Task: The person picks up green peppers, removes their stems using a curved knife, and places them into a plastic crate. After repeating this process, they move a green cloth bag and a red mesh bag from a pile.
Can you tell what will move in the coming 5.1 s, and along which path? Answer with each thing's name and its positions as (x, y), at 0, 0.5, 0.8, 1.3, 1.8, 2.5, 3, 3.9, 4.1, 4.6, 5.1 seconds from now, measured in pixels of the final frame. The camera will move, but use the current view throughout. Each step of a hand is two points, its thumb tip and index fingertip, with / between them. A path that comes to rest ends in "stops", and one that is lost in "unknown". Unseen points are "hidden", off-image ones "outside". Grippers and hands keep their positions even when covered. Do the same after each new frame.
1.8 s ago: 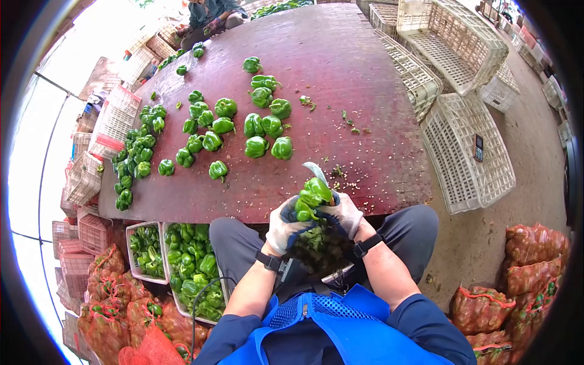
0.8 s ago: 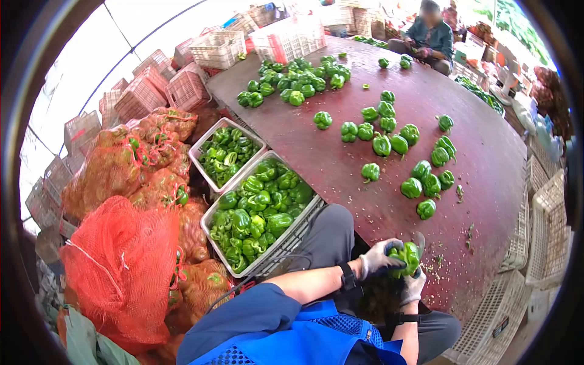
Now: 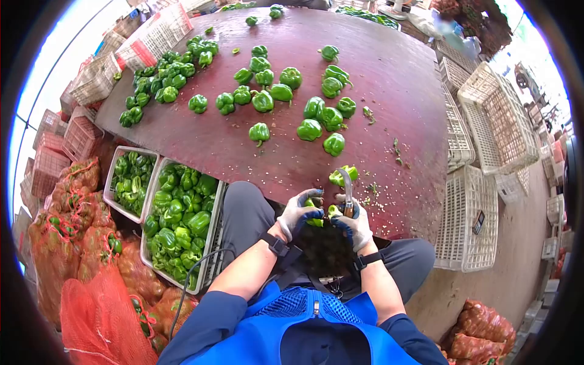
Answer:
curved knife: (349, 192) (342, 197) (359, 192) (359, 186) (369, 190) (349, 192) (346, 192) (341, 192) (344, 185) (345, 201) (363, 189)
green bell pepper: (321, 213) (331, 219) (320, 210) (347, 201) (348, 203) (139, 168) hidden hidden hidden hidden hidden
green bell pepper: (259, 133) (259, 133) (259, 133) (259, 133) (259, 133) (259, 133) (259, 133) (271, 140) (309, 158) (343, 189) (345, 201)
left hand: (319, 209)/(321, 194) (329, 219)/(332, 213) (324, 201)/(324, 195) (346, 187)/(344, 185) (343, 192)/(341, 184) (129, 172)/(125, 169) (122, 178)/(125, 180) (273, 140)/(267, 137) (309, 168)/(303, 151) (342, 201)/(336, 178) (340, 213)/(338, 193)
right hand: (334, 216)/(337, 198) (333, 226)/(339, 205) (345, 215)/(352, 204) (348, 208)/(349, 197) (362, 205)/(358, 201) (346, 211)/(342, 193) (344, 212)/(341, 197) (340, 205)/(336, 205) (344, 200)/(342, 191) (347, 205)/(346, 193) (347, 207)/(348, 200)

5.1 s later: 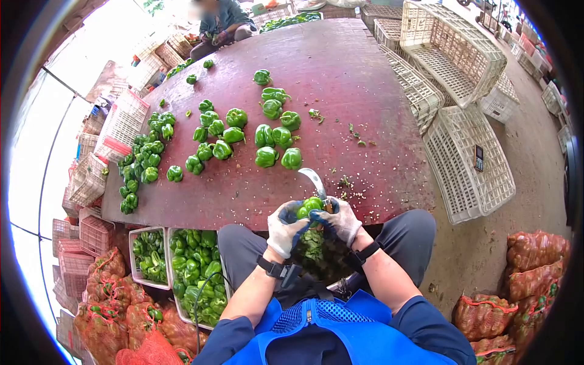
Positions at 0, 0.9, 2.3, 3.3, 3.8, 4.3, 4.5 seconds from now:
curved knife: (321, 190) (332, 185) (313, 198) (305, 197) (309, 191) (298, 219) (299, 228)
green bell pepper: (309, 208) (311, 212) (306, 229) (291, 226) (274, 226) (131, 244) hidden
left hand: (307, 221)/(301, 203) (292, 219)/(303, 197) (304, 221)/(311, 212) (289, 220)/(290, 210) (270, 220)/(269, 210) (125, 250)/(130, 241) (151, 227)/(154, 226)
right hand: (312, 213)/(313, 206) (330, 210)/(325, 204) (316, 231)/(310, 203) (298, 224)/(302, 208) (302, 217)/(305, 203) (302, 242)/(300, 230) (308, 249)/(304, 239)

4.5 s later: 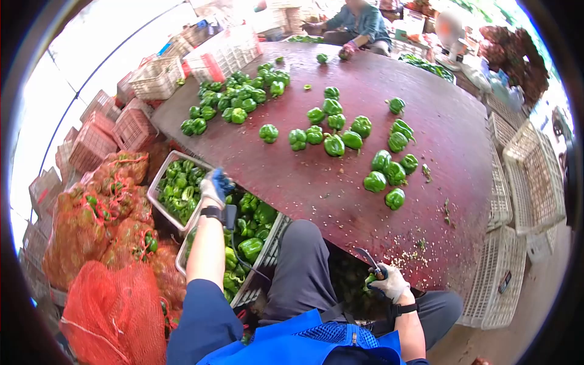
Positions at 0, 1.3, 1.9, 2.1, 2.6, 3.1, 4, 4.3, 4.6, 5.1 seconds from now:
curved knife: (372, 263) (395, 246) (382, 250) (382, 251) (408, 245) (424, 244) (422, 245) (427, 245) (420, 248) (409, 248)
green bell pepper: (334, 145) (380, 238) (377, 233) (380, 232) (398, 253) (409, 262) (409, 263) (411, 264) (413, 268) (406, 261)
left hand: (218, 168)/(221, 170) (380, 234)/(376, 232) (374, 224)/(370, 225) (380, 233)/(373, 224) (394, 255)/(394, 242) (394, 261)/(401, 253) (396, 255)/(398, 245) (396, 257)/(395, 245) (399, 260)/(402, 252) (386, 258)/(390, 246)
right hand: (370, 284)/(371, 274) (390, 257)/(394, 249) (378, 265)/(381, 264) (379, 265)/(381, 266) (391, 266)/(396, 253) (409, 264)/(406, 255) (405, 266)/(408, 251) (404, 266)/(413, 249) (405, 272)/(410, 251) (394, 265)/(396, 261)

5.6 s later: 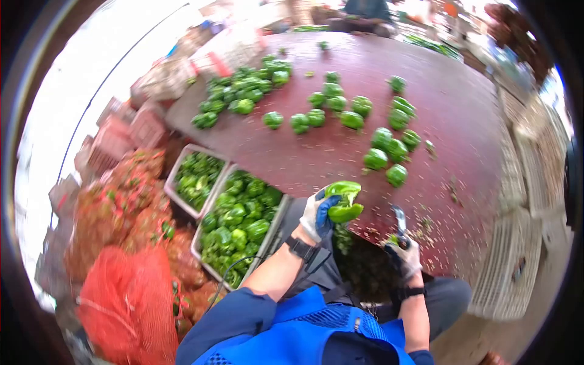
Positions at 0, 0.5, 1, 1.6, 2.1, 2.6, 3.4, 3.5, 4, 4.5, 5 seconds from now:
curved knife: (401, 226) (387, 230) (392, 226) (391, 231) (393, 233) (392, 229) (407, 219) (406, 219) (397, 221) (398, 226) (410, 226)
green bell pepper: (343, 202) (189, 168) (180, 174) hidden hidden hidden hidden hidden hidden hidden hidden
green bell pepper: (375, 160) (375, 160) (375, 160) (375, 160) (375, 160) (375, 160) (373, 185) (379, 200) (386, 204) (391, 208) (381, 205)
left hand: (341, 199)/(348, 186) (182, 179)/(199, 174) (364, 227)/(367, 213) (379, 245)/(383, 239) (294, 186)/(295, 180) (294, 170)/(294, 166) (369, 193)/(377, 174) (369, 205)/(384, 192) (386, 214)/(384, 193) (389, 214)/(388, 195) (383, 207)/(380, 193)
right hand: (388, 244)/(390, 243) (379, 248)/(379, 244) (379, 246)/(381, 237) (380, 251)/(386, 247) (384, 250)/(386, 246) (386, 244)/(390, 241) (402, 231)/(400, 231) (402, 231)/(400, 232) (392, 230)/(395, 228) (393, 238)/(398, 238) (399, 241)/(405, 240)

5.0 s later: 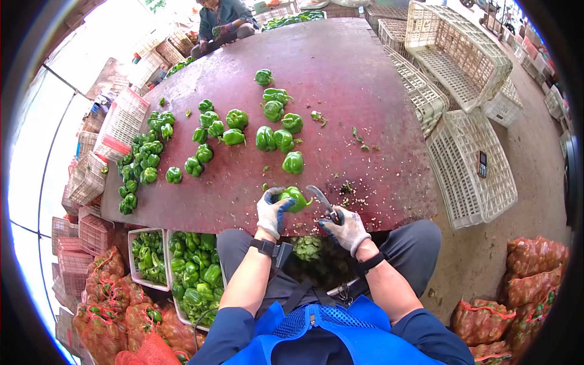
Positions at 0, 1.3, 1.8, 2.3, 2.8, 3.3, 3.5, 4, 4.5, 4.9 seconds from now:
curved knife: (326, 203) (330, 193) (333, 192) (335, 191) (346, 190) (363, 183) (327, 198) (307, 220) (305, 237) (309, 236)
green bell pepper: (292, 199) (312, 219) (315, 224) (315, 220) (313, 221) (299, 223) (231, 221) (135, 262) (132, 256) hidden
left hand: (291, 200)/(284, 189) (310, 221)/(305, 208) (311, 215)/(313, 204) (308, 211)/(310, 203) (311, 217)/(315, 206) (294, 218)/(302, 211) (230, 218)/(237, 210) (135, 269)/(139, 259) (168, 228)/(170, 227) (193, 169)/(177, 162)
right hand: (322, 224)/(329, 218) (320, 219)/(319, 208) (321, 224)/(323, 202) (319, 223)/(324, 197) (326, 213)/(331, 197) (343, 201)/(343, 190) (318, 222)/(317, 210) (309, 241)/(306, 230) (309, 253)/(308, 244) (316, 250)/(313, 239)

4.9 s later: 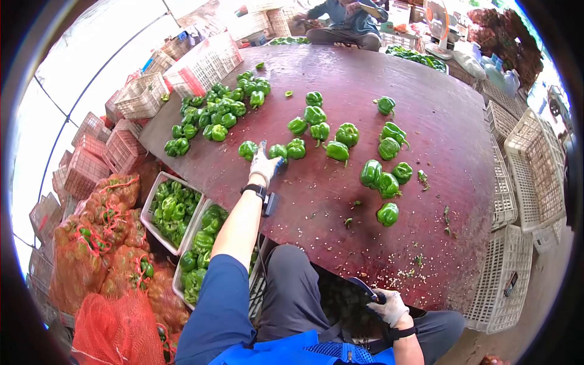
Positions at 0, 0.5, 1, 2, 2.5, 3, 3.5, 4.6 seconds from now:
curved knife: (368, 290) (374, 278) (389, 268) (386, 273) (400, 269) (413, 271) (410, 269) (425, 268)
green bell pepper: (278, 153) (281, 164) (364, 258) (384, 256) (381, 270) (388, 280) (387, 282) (396, 287)
left hand: (280, 159)/(263, 142) (287, 169)/(275, 156) (365, 256)/(364, 250) (385, 265)/(381, 247) (383, 273)/(383, 255) (387, 288)/(390, 272) (385, 290)/(389, 271) (390, 311)/(396, 281)
right hand: (369, 306)/(370, 294) (371, 294)/(374, 283) (382, 283)/(386, 272) (379, 288)/(388, 274) (382, 288)/(393, 271) (387, 293)/(398, 273) (387, 295)/(396, 276) (400, 281)/(406, 272)

